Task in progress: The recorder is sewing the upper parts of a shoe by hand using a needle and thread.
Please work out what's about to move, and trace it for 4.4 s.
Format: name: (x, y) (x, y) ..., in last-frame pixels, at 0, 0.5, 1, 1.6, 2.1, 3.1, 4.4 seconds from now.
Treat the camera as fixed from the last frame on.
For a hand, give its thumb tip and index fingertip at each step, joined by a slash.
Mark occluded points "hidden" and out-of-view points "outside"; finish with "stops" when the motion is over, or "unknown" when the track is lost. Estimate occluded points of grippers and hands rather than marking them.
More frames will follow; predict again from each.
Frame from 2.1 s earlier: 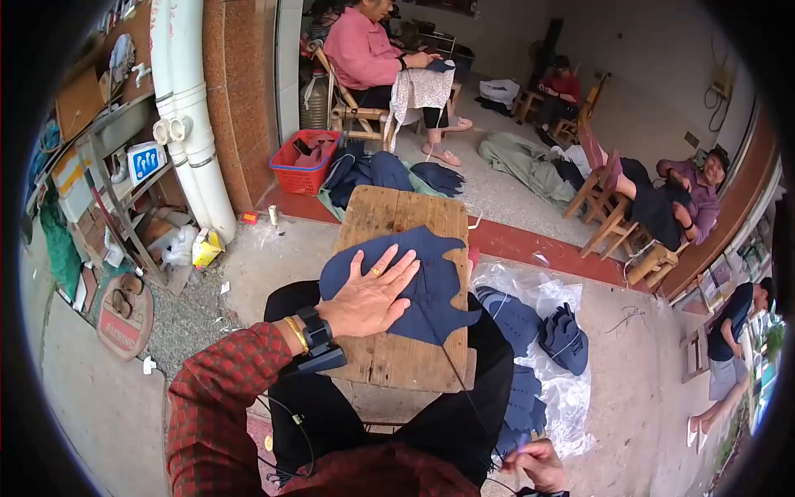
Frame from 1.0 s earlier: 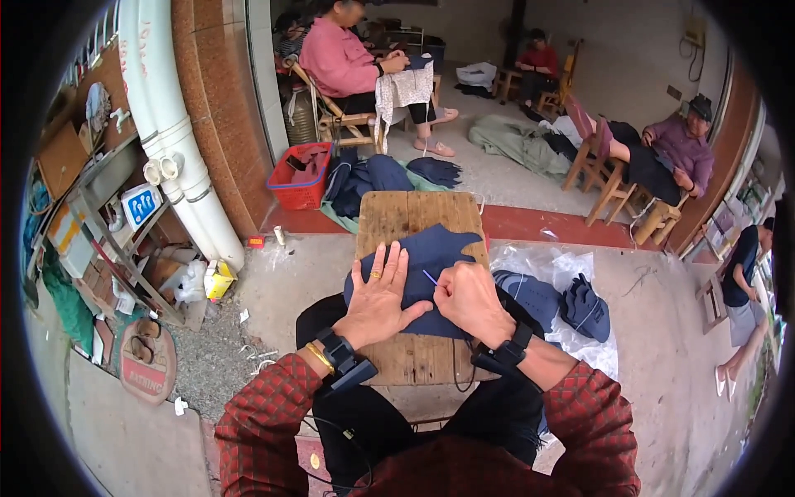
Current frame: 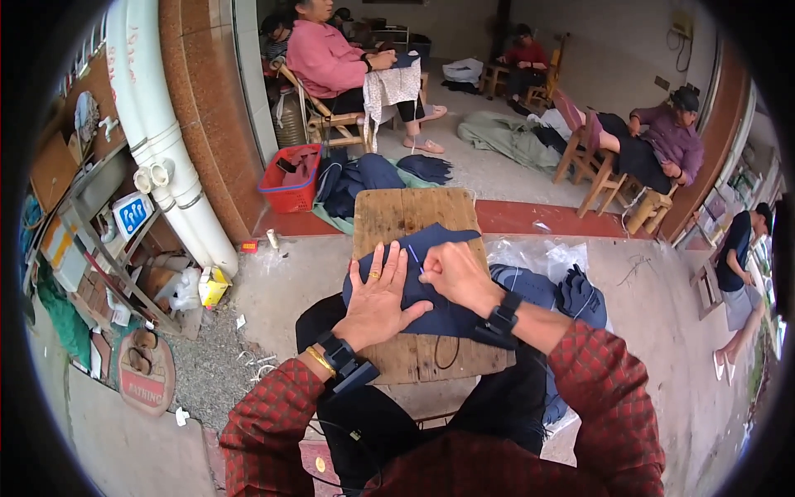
navy fabric shoe upper: (416, 280) (423, 291) (422, 294) (431, 308) (421, 315) (416, 308) (422, 272)
purple needle with dark thread: (415, 256) (417, 269) (414, 221) (529, 158) (485, 205) (404, 300) (430, 295)
left hand: (428, 310)/(402, 255) (424, 313)/(398, 252) (421, 322)/(400, 263) (416, 337)/(409, 271) (394, 334)/(405, 270) (400, 350)/(385, 285) (411, 308)/(394, 282)
right hand: (424, 276)/(435, 272) (411, 263)/(426, 265) (410, 224)/(408, 232) (528, 148)/(521, 157) (490, 214)/(485, 219) (427, 301)/(420, 297) (429, 313)/(449, 306)

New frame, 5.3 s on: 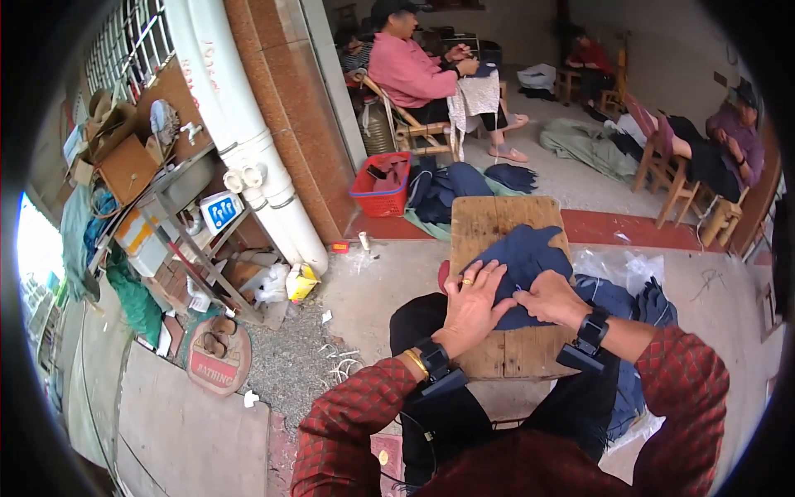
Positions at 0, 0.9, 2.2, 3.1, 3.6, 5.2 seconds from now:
navy fabric shoe upper: (515, 273) (514, 276) (520, 281) (520, 282) (522, 277) (516, 290)
purple needle with dark thread: (519, 290) (524, 291) (606, 303) (602, 264) (602, 306) (519, 260)
left hand: (509, 304)/(501, 270) (506, 305)/(497, 271) (490, 289)/(493, 268) (485, 266)/(487, 262) (503, 304)/(498, 271) (474, 296)/(505, 288)
right hand: (517, 300)/(534, 313) (522, 290)/(521, 290) (599, 315)/(584, 327) (594, 279)/(580, 283) (589, 323)/(579, 327) (532, 254)/(525, 252)

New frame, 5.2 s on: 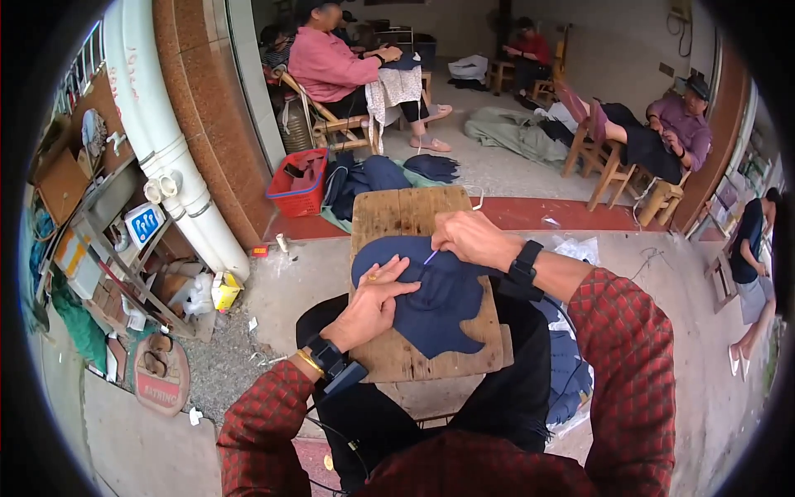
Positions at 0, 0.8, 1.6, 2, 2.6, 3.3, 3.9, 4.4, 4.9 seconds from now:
navy fabric shoe upper: (429, 288) (429, 305) (434, 304) (435, 307) (431, 307) (424, 308) (415, 297) (449, 284) (460, 277)
purple needle with dark thread: (431, 256) (426, 284) (435, 299) (432, 299) (436, 300) (404, 315) (410, 317) (444, 248) (485, 272)
left hand: (384, 297)/(416, 287) (389, 292)/(414, 294) (409, 309)/(410, 303) (421, 302)/(417, 300) (411, 309)/(415, 299) (382, 330)/(384, 318) (400, 334)/(394, 329) (405, 284)/(419, 266) (417, 283)/(426, 243)
right hand: (445, 249)/(437, 247) (440, 275)/(434, 274) (462, 302)/(461, 295) (453, 297)/(452, 292) (457, 330)/(437, 288) (465, 325)/(437, 286) (426, 314)/(415, 307) (456, 259)/(457, 257) (477, 289)/(469, 296)

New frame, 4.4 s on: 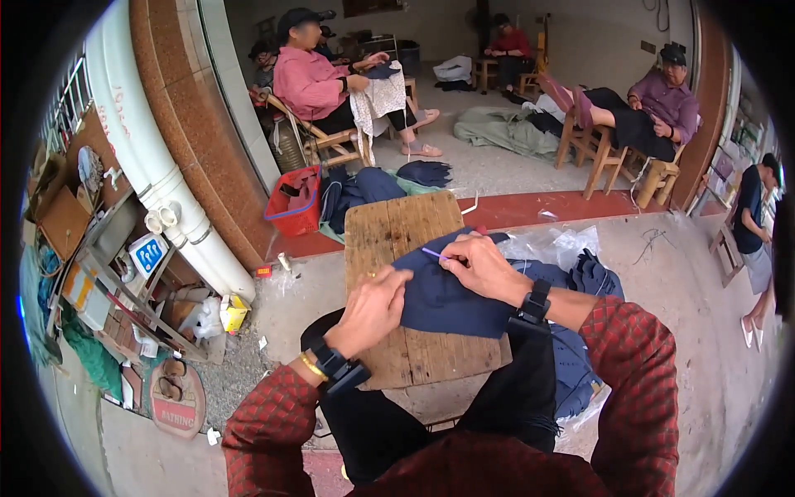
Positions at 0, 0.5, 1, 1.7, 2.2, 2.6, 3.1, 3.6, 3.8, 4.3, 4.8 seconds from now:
navy fabric shoe upper: (441, 288) (452, 280) (460, 279) (460, 279) (456, 274) (441, 284) (436, 285) (437, 283) (438, 281) (435, 283) (434, 288)
purple needle with dark thread: (434, 253) (476, 273) (498, 313) (512, 369) (474, 298) (461, 310) (449, 303) (447, 301) (446, 298) (442, 288) (447, 298)
left hand: (398, 292)/(411, 273) (412, 290)/(416, 250) (410, 295)/(424, 258) (410, 290)/(421, 256) (438, 291)/(443, 250) (438, 319)/(425, 274) (441, 322)/(424, 278) unknown
right hand: (446, 262)/(447, 261) (469, 290)/(462, 297) (486, 326)/(479, 326) (496, 368)/(484, 365) (484, 314)/(482, 301) (475, 316)/(478, 317) (456, 317)/(462, 311) (459, 317)/(463, 311) (458, 314)/(462, 308) (448, 305)/(462, 298) (438, 282)/(452, 282)

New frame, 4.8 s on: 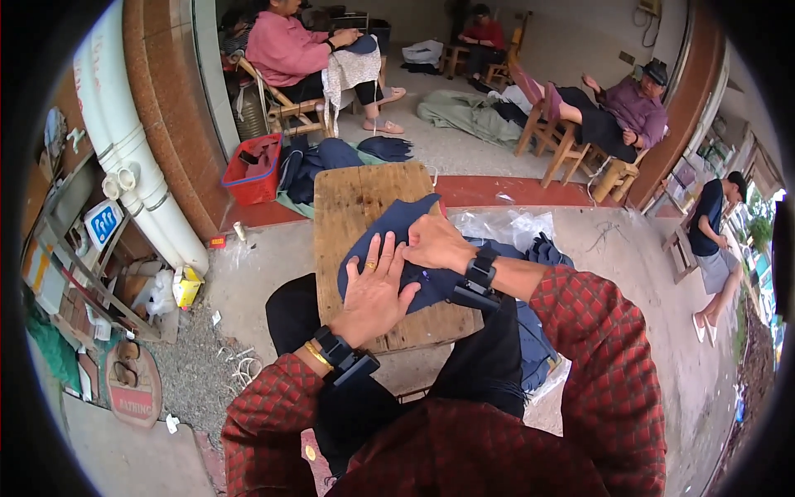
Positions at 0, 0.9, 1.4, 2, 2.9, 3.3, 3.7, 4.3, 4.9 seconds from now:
navy fabric shoe upper: (404, 257) (408, 259) (410, 265) (415, 269) (393, 255) (397, 262) stops
purple needle with dark thread: (416, 267) (418, 244) (411, 235) (443, 179) (419, 243) (430, 270) (430, 272) (415, 276) (397, 271)
left hand: (414, 288)/(400, 246) (416, 295)/(397, 246) (410, 304)/(401, 251) (407, 310)/(404, 253) (402, 313)/(371, 251) (387, 320)/(376, 256) (391, 315)/(381, 255) (386, 316)/(383, 252) (389, 316)/(372, 231)
right hand: (409, 251)/(421, 252) (415, 218)/(416, 230) (409, 243)/(404, 252) (438, 187)/(429, 191) (425, 258)/(422, 268) (446, 269)/(443, 265) (448, 271)/(439, 268) (430, 277)/(428, 271) (406, 279)/(403, 267)

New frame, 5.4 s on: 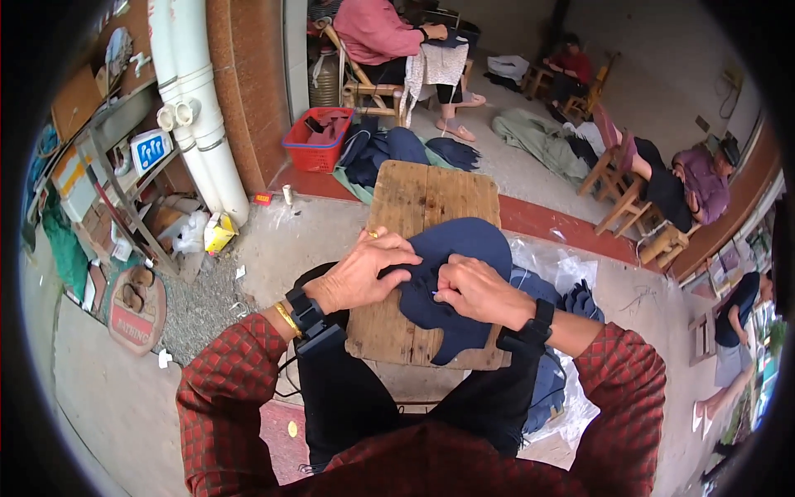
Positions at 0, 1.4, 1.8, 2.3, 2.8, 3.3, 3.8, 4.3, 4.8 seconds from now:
navy fabric shoe upper: (445, 280) (446, 274) (437, 277) (443, 280) (440, 282) (441, 274) (440, 278) (458, 301) (449, 336)
purple needle with dark thread: (434, 293) (442, 306) (420, 304) (423, 280) (446, 253) (430, 262) (437, 240) (430, 238) (465, 258)
left hand: (409, 281)/(417, 259) (421, 350)/(440, 314) (410, 348)/(422, 310) (429, 353)/(445, 317) (433, 354)/(451, 318) (433, 352)/(449, 317) (438, 351)/(453, 317) (393, 330)/(426, 322) (451, 320)/(453, 288)
right hand: (439, 297)/(449, 290) (427, 276)/(438, 277) (418, 272)/(423, 276) (431, 284)/(442, 285) (447, 241)/(447, 252) (439, 276)/(445, 271) (441, 253)/(450, 252) (431, 256)/(441, 263) (465, 274)/(467, 277)

